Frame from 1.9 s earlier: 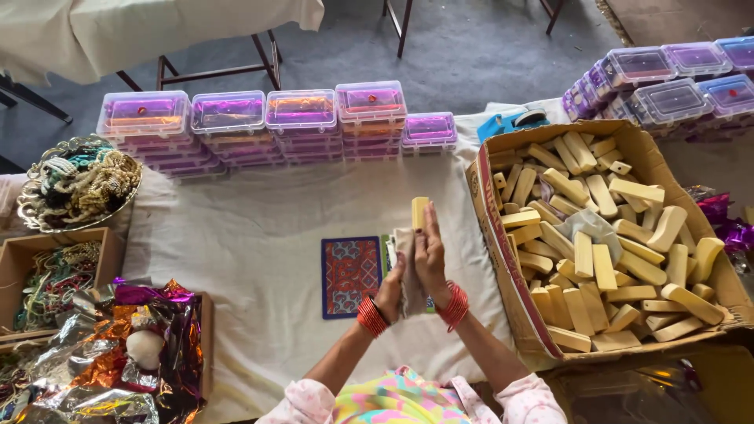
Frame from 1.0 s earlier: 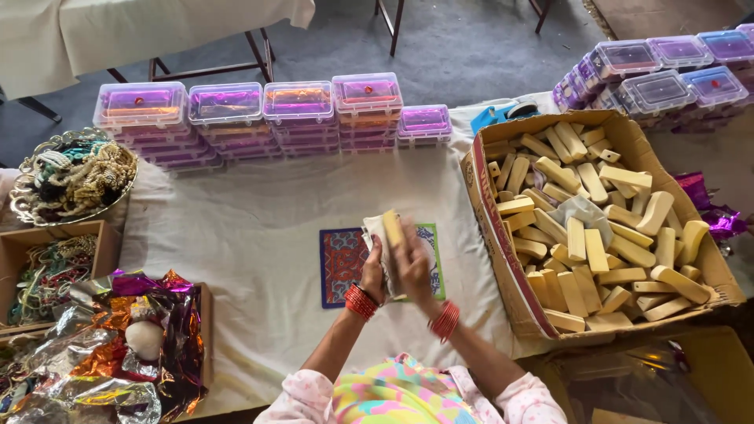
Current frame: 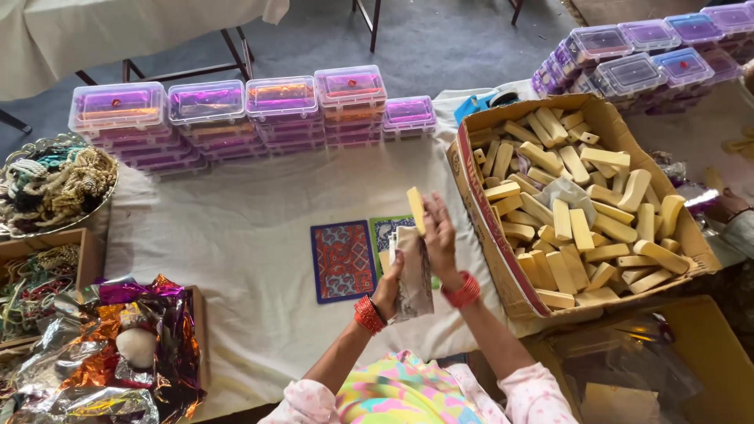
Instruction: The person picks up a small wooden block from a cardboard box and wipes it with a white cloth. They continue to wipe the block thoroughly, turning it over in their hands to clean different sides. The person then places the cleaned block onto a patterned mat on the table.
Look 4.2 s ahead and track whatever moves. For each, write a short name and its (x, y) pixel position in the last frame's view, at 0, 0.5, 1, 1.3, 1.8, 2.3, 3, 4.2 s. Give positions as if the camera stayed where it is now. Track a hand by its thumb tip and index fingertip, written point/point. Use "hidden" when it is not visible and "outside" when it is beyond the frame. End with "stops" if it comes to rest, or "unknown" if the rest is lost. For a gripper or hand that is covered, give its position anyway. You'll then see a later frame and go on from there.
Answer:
small pale wooden block: (417, 210) (380, 249) (378, 237) (407, 203) (418, 207) (385, 249) (395, 240) (392, 231)
folded white cloth: (411, 273) (367, 231) (360, 224) (393, 251) (391, 253) (365, 226) (380, 231) (379, 229)
left hand: (398, 249)/(416, 242) (357, 222)/(381, 216) (353, 219)/(380, 220) (382, 230)/(404, 225) (377, 229)/(400, 227) (356, 219)/(377, 210) (370, 229)/(396, 233) (373, 227)/(398, 226)
right hand: (427, 215)/(434, 191) (390, 271)/(387, 244) (383, 265)/(379, 240) (409, 222)/(411, 193) (416, 220)/(423, 191) (393, 267)/(400, 240) (402, 260)/(400, 237) (395, 251)/(399, 227)

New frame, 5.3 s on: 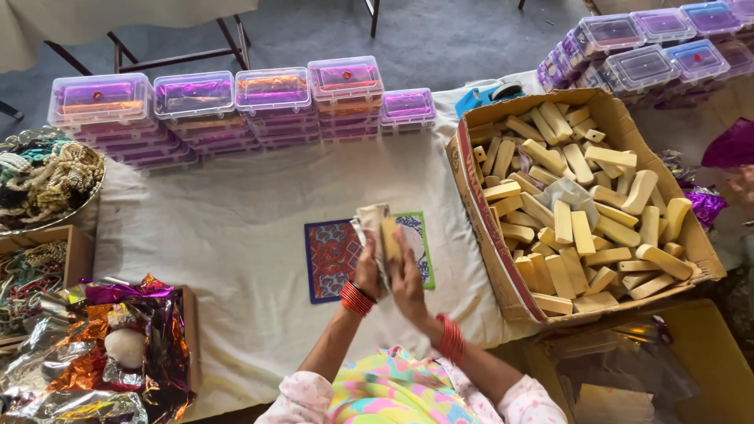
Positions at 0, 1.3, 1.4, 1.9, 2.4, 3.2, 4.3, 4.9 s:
small pale wooden block: (391, 239) (381, 260) (393, 229) (384, 256) (383, 242) (387, 235) (384, 244) (394, 239)
right hand: (395, 259)/(399, 232) (385, 277)/(391, 247) (397, 246)/(405, 219) (392, 265)/(396, 236) (387, 275)/(392, 245) (389, 259)/(390, 231) (388, 275)/(385, 252) (396, 263)/(397, 239)

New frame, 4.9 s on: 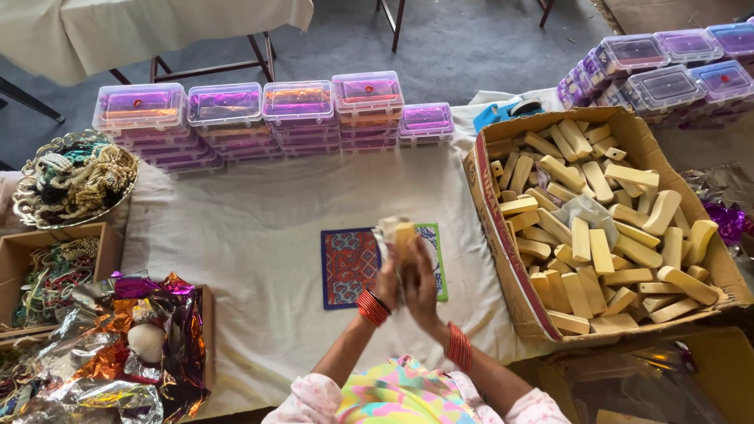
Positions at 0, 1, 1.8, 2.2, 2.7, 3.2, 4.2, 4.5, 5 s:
small pale wooden block: (405, 243) (396, 268) (419, 229) (397, 256) (405, 250) (424, 229) (399, 246) (396, 257) (387, 271)
folded white cloth: (391, 252) (382, 241) (404, 272) (384, 250) (387, 268) (408, 276) (384, 267) (382, 252) (376, 251)
left hand: (384, 243)/(411, 244) (372, 232)/(396, 228) (397, 253)/(420, 250) (375, 240)/(399, 242) (375, 253)/(399, 251) (398, 261)/(419, 254) (369, 251)/(394, 247) (374, 250)/(400, 254) (365, 245)/(391, 244)
right hand: (407, 267)/(409, 243) (395, 292)/(403, 264) (419, 249)/(427, 222) (401, 282)/(406, 254) (409, 263)/(414, 239) (422, 249)/(430, 222) (408, 261)/(409, 238) (399, 280)/(395, 255) (393, 292)/(394, 262)

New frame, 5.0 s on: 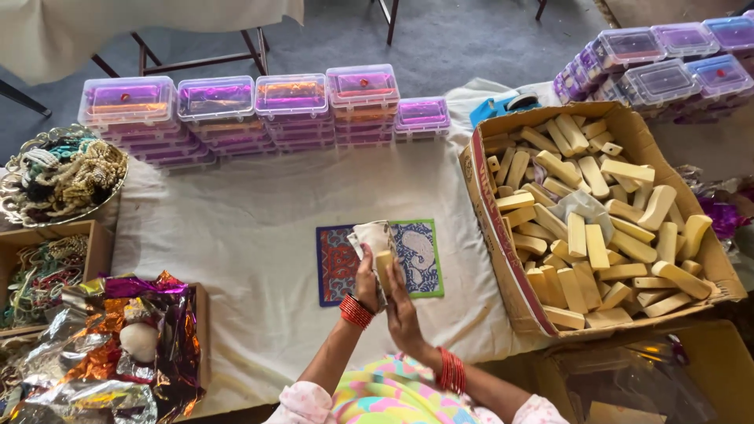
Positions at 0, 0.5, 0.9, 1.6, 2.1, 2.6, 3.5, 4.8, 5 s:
small pale wooden block: (384, 272) (384, 280) (403, 247) (382, 274) (387, 257) (424, 229) (391, 256) (384, 280) (410, 242)
folded white cloth: (372, 251) (370, 251) (389, 274) (370, 249) (375, 254) (384, 275) (374, 260) (366, 253) (396, 281)
left hand: (362, 244)/(388, 244) (360, 244)/(388, 246) (386, 263)/(409, 258) (359, 242)/(387, 246) (368, 246)/(393, 244) (372, 256)/(396, 254) (367, 246)/(395, 245) (360, 246)/(390, 257) (390, 265)/(410, 263)
right hand: (390, 293)/(391, 263) (390, 302)/(397, 270) (408, 266)/(420, 236) (388, 297)/(394, 266) (393, 285)/(399, 256) (429, 233)/(434, 221) (395, 272)/(401, 247) (387, 298)/(398, 268) (407, 261)/(420, 233)

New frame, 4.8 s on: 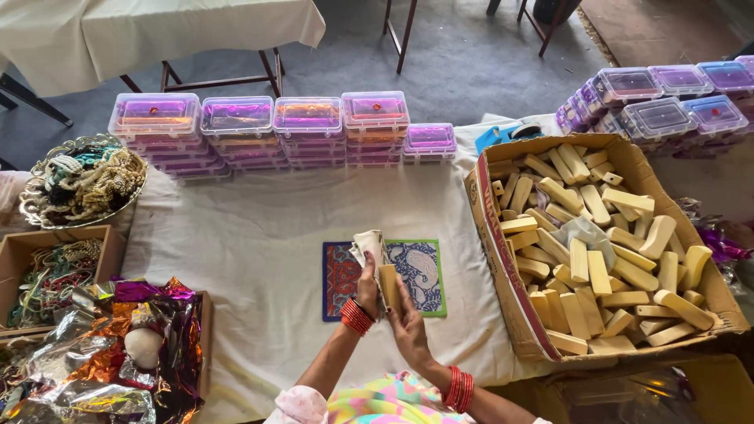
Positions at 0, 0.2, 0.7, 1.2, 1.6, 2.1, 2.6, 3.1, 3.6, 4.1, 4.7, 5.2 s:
small pale wooden block: (389, 285) (416, 249) (408, 255) (391, 267) (426, 234) (408, 249) (392, 274) (387, 289) (390, 275) (399, 257) (391, 269) (427, 246)
folded white cloth: (371, 260) (400, 288) (391, 276) (378, 261) (388, 278) (392, 274) (376, 259) (373, 256) (377, 257) (384, 265) (376, 259) (391, 287)
left hand: (366, 253)/(394, 266) (395, 271)/(414, 272) (385, 263)/(410, 266) (366, 248)/(394, 255) (383, 259)/(404, 257) (387, 261)/(411, 262) (367, 252)/(391, 254) (365, 249)/(392, 255) (370, 250)/(394, 255) (381, 256)/(405, 257) (369, 253)/(390, 254) (387, 266)/(404, 264)
right hand: (392, 303)/(403, 274) (412, 267)/(425, 241) (408, 273)/(422, 251) (395, 292)/(405, 264) (423, 246)/(438, 228) (409, 275)/(414, 249) (395, 301)/(400, 274) (394, 313)/(398, 283) (397, 306)/(401, 277) (404, 284)/(408, 260) (395, 297)/(396, 271) (430, 254)/(436, 236)

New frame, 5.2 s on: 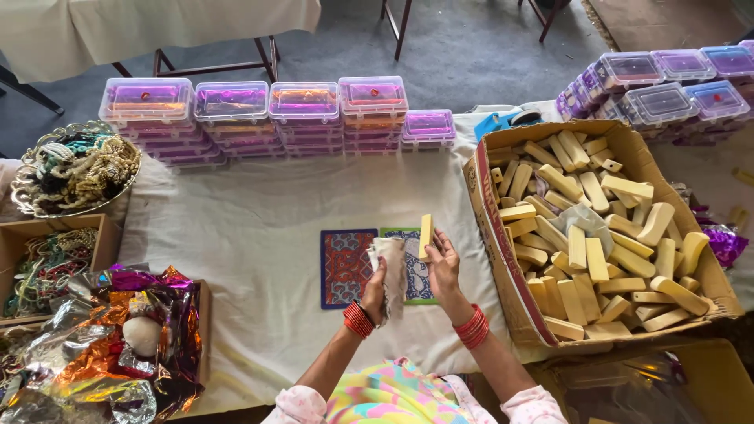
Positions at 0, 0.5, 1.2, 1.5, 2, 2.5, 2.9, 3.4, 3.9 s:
small pale wooden block: (425, 237) (398, 262) (411, 220) (374, 275) (372, 251) (360, 227) (406, 207) (393, 237) (422, 237)
folded white cloth: (389, 278) (384, 256) (398, 271) (359, 245) (366, 228) (356, 215) (376, 248) (383, 225) (403, 238)
left hand: (384, 258)/(401, 255) (375, 242)/(402, 251) (389, 253)/(409, 250) (349, 235)/(373, 232) (356, 222)/(383, 227) (347, 206)/(372, 212) (366, 223)/(392, 226) (375, 219)/(399, 221) (401, 224)/(422, 225)
right hand: (428, 245)/(434, 227) (397, 287)/(403, 259) (410, 239)/(414, 214) (375, 294)/(381, 266) (377, 266)/(387, 238) (365, 242)/(379, 218) (406, 213)/(424, 192) (395, 260)/(401, 233) (423, 259)/(433, 231)

